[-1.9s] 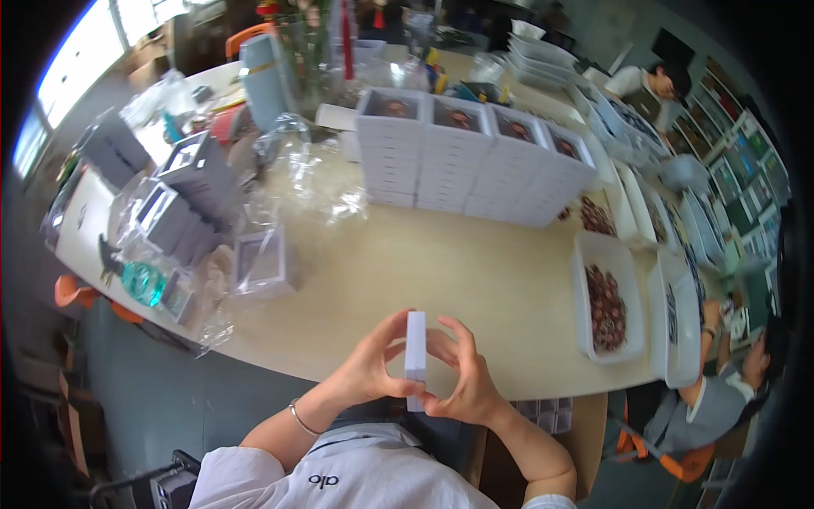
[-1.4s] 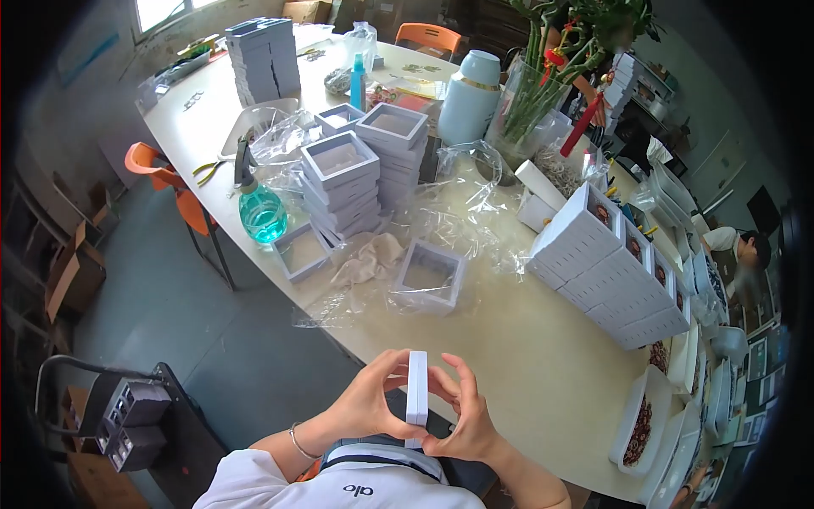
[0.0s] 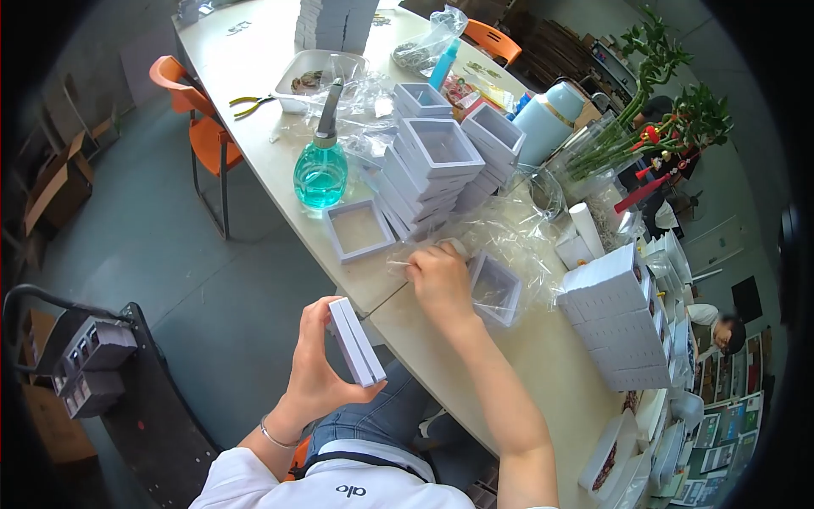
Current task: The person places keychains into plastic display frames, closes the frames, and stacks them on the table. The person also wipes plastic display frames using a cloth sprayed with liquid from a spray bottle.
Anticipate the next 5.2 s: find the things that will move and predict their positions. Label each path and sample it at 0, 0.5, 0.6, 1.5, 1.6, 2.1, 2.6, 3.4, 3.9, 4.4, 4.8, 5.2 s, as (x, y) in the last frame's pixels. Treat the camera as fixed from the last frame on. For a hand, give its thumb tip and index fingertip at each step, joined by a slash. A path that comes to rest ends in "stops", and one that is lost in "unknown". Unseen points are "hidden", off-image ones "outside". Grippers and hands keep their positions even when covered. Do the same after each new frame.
white hinged plastic display frame: (355, 344) (376, 315) (377, 314) (391, 313) (390, 313) (402, 322) (395, 314) (420, 351) (413, 352) (405, 341) (403, 335) (477, 365)
white wiping cloth: (432, 252) (401, 304) (404, 311) (405, 309) (405, 309) (409, 311) (417, 329) (411, 311) (417, 315) (418, 315) (417, 334) (454, 287)
left hand: (378, 381)/(341, 299) (393, 352)/(354, 278) (394, 352)/(356, 278) (400, 355)/(362, 281) (400, 355)/(362, 281) (407, 360)/(373, 286) (409, 360)/(368, 285) (420, 376)/(404, 308) (418, 396)/(397, 315) (410, 398)/(393, 310) (414, 394)/(396, 311) (472, 400)/(465, 330)
right hand: (413, 267)/(414, 265) (423, 332)/(418, 323) (419, 344)/(418, 331) (412, 356)/(421, 342) (415, 356)/(422, 342) (416, 351)/(426, 340) (436, 359)/(441, 344) (412, 339)/(419, 332) (427, 332)/(428, 313) (437, 323)/(437, 312) (422, 360)/(428, 347) (486, 259)/(485, 250)

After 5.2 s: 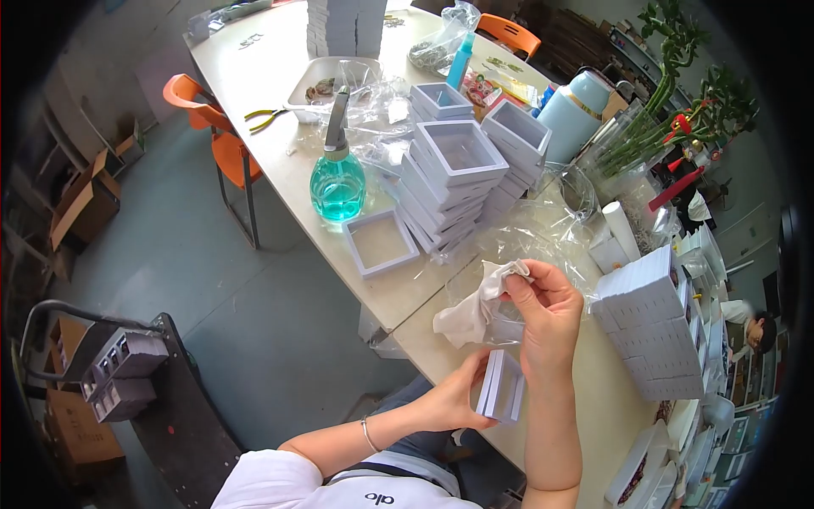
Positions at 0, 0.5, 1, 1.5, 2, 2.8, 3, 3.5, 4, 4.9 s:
white hinged plastic display frame: (501, 387) (519, 379) (519, 379) (519, 379) (519, 379) (519, 379) (519, 379) (502, 372) (466, 410) (420, 376)
white wiping cloth: (477, 305) (447, 291) (419, 297) (412, 301) (414, 319) (416, 314) (430, 310) (450, 299) (458, 307) (460, 369)
teal spray bottle: (337, 178) (337, 178) (337, 179) (322, 334) (334, 341) (319, 172) (327, 175) stops
left hand: (496, 421)/(492, 346) (354, 175)/(304, 130) (351, 145)/(348, 118) (349, 329)/(383, 289) (366, 337)/(395, 308) (328, 142)/(335, 112) (342, 141)/(331, 125) (470, 402)/(483, 347) (424, 440)/(425, 344) (440, 415)/(410, 315)
right hand: (510, 276)/(510, 266) (471, 252)/(467, 240) (436, 270)/(438, 247) (420, 269)/(416, 260) (423, 278)/(413, 271) (441, 288)/(427, 284) (463, 278)/(449, 277) (488, 272)/(477, 268) (494, 293)/(485, 285) (445, 413)/(446, 403)

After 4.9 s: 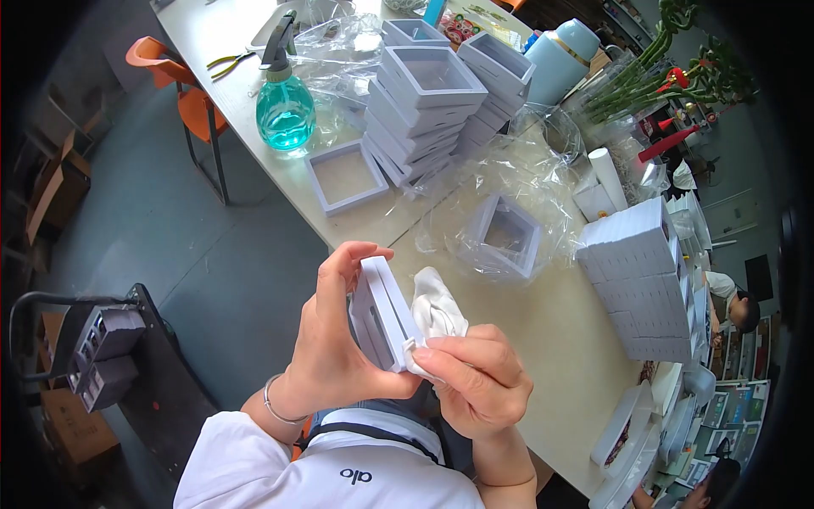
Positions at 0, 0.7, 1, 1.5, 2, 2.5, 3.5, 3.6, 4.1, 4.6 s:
white hinged plastic display frame: (384, 318) (400, 332) (402, 327) (412, 330) (416, 327) (423, 332) (431, 330) (433, 330) (428, 332) (426, 333)
white wiping cloth: (435, 312) (447, 335) (457, 345) (451, 348) (455, 350) (466, 364) (469, 374) (471, 373) (459, 353) (467, 350)
left hand: (414, 368)/(373, 247) (441, 374)/(391, 267) (446, 387)/(383, 268) (454, 383)/(392, 288) (454, 377)/(397, 290) (458, 392)/(394, 288) (465, 417)/(411, 285) (464, 420)/(413, 285) (468, 400)/(407, 294) (468, 401)/(410, 299)
right hand: (420, 366)/(419, 353) (438, 378)/(443, 357) (467, 390)/(477, 375) (445, 388)/(466, 375) (449, 384)/(464, 374) (472, 387)/(487, 377) (457, 404)/(476, 393) (457, 405)/(477, 394) (456, 395)/(475, 385) (457, 395)/(471, 380)

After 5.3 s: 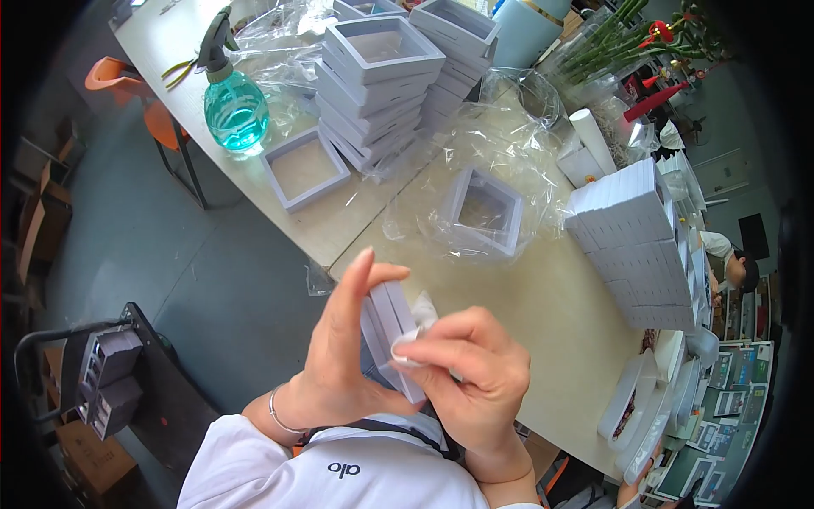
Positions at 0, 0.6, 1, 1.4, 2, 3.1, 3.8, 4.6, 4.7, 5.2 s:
white hinged plastic display frame: (392, 341) (383, 353) (346, 342) (353, 348) (331, 314) (319, 313) (468, 367) (579, 429) (580, 429) (580, 421)
white wiping cloth: (418, 326) (384, 299) (382, 254) (345, 275) (406, 343) (372, 195) (390, 200) stops
left hand: (432, 385)/(374, 253) (398, 380)/(359, 262) (377, 393)/(297, 249) (375, 385)/(299, 251) (354, 369)/(291, 224) (291, 324)/(294, 219) (479, 400)/(474, 271) (570, 478)/(622, 383) (579, 478)/(625, 389) (572, 454)/(619, 392)
right hand: (404, 358)/(405, 348) (372, 300)/(371, 289) (361, 242)/(370, 226) (333, 300)/(329, 286) (407, 373)/(419, 358) (379, 211)/(380, 183) (464, 461)/(532, 338) (559, 478)/(639, 430) (566, 480)/(635, 425) (618, 443)/(624, 397)

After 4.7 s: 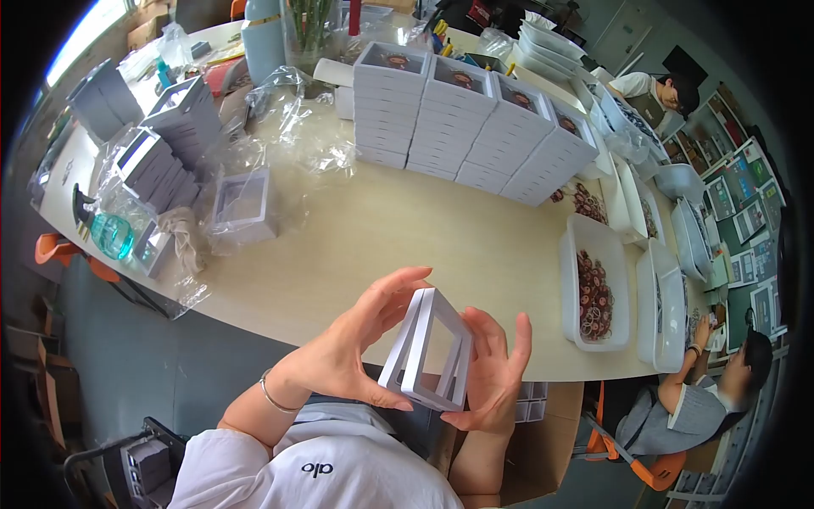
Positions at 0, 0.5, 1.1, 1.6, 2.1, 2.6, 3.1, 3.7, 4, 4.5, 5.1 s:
white hinged plastic display frame: (429, 349) (455, 338) (436, 282) stops
red cartoon figure keychain: hidden hidden (601, 281) (652, 278) (477, 341) (459, 352) (460, 312) (461, 315) (467, 317) (453, 295) (449, 279)
left hand: (407, 416)/(422, 269) (434, 385)/(459, 278) (415, 320)/(410, 238) (396, 332)/(399, 328) (447, 344)/(467, 341) (443, 340)/(447, 350) (428, 279)/(437, 281) (429, 275)/(448, 291) (435, 290)/(449, 301) (419, 268)/(408, 266) (415, 270)/(405, 262)
right hand: (434, 423)/(523, 310) (525, 347)/(526, 282) (598, 288)/(603, 270) (638, 276)/(649, 264) (476, 351)/(482, 317) (478, 359)/(478, 350) (473, 324)/(475, 319) (474, 326)/(477, 319) (479, 327)/(481, 322) (464, 304)/(465, 302) (460, 287)/(459, 283)

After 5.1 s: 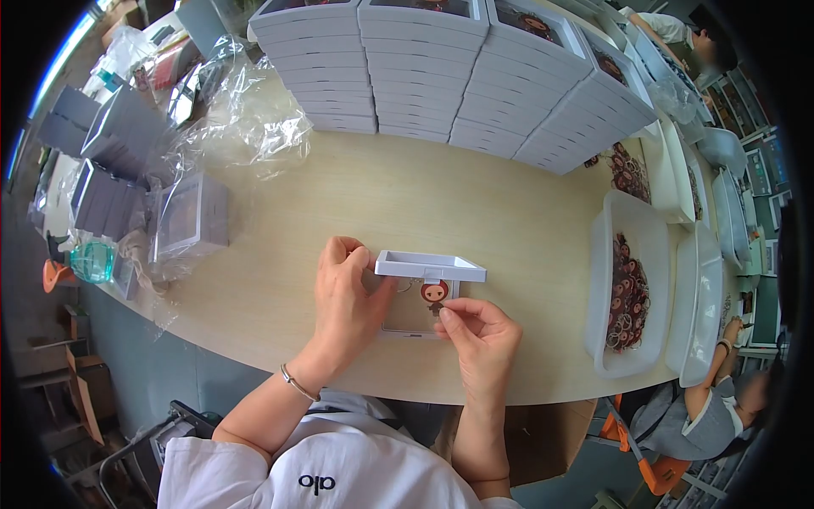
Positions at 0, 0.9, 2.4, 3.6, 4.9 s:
red cartoon figure keychain: (434, 294) (421, 291) stops
left hand: (389, 278)/(373, 272) (392, 318)/(361, 266) (390, 332)/(372, 280) (389, 327)/(372, 277) (388, 335)/(394, 273)
right hand: (446, 309)/(445, 302) (424, 316)/(446, 287) (401, 289)/(417, 274) (399, 283)/(416, 275) (455, 300)/(462, 282)

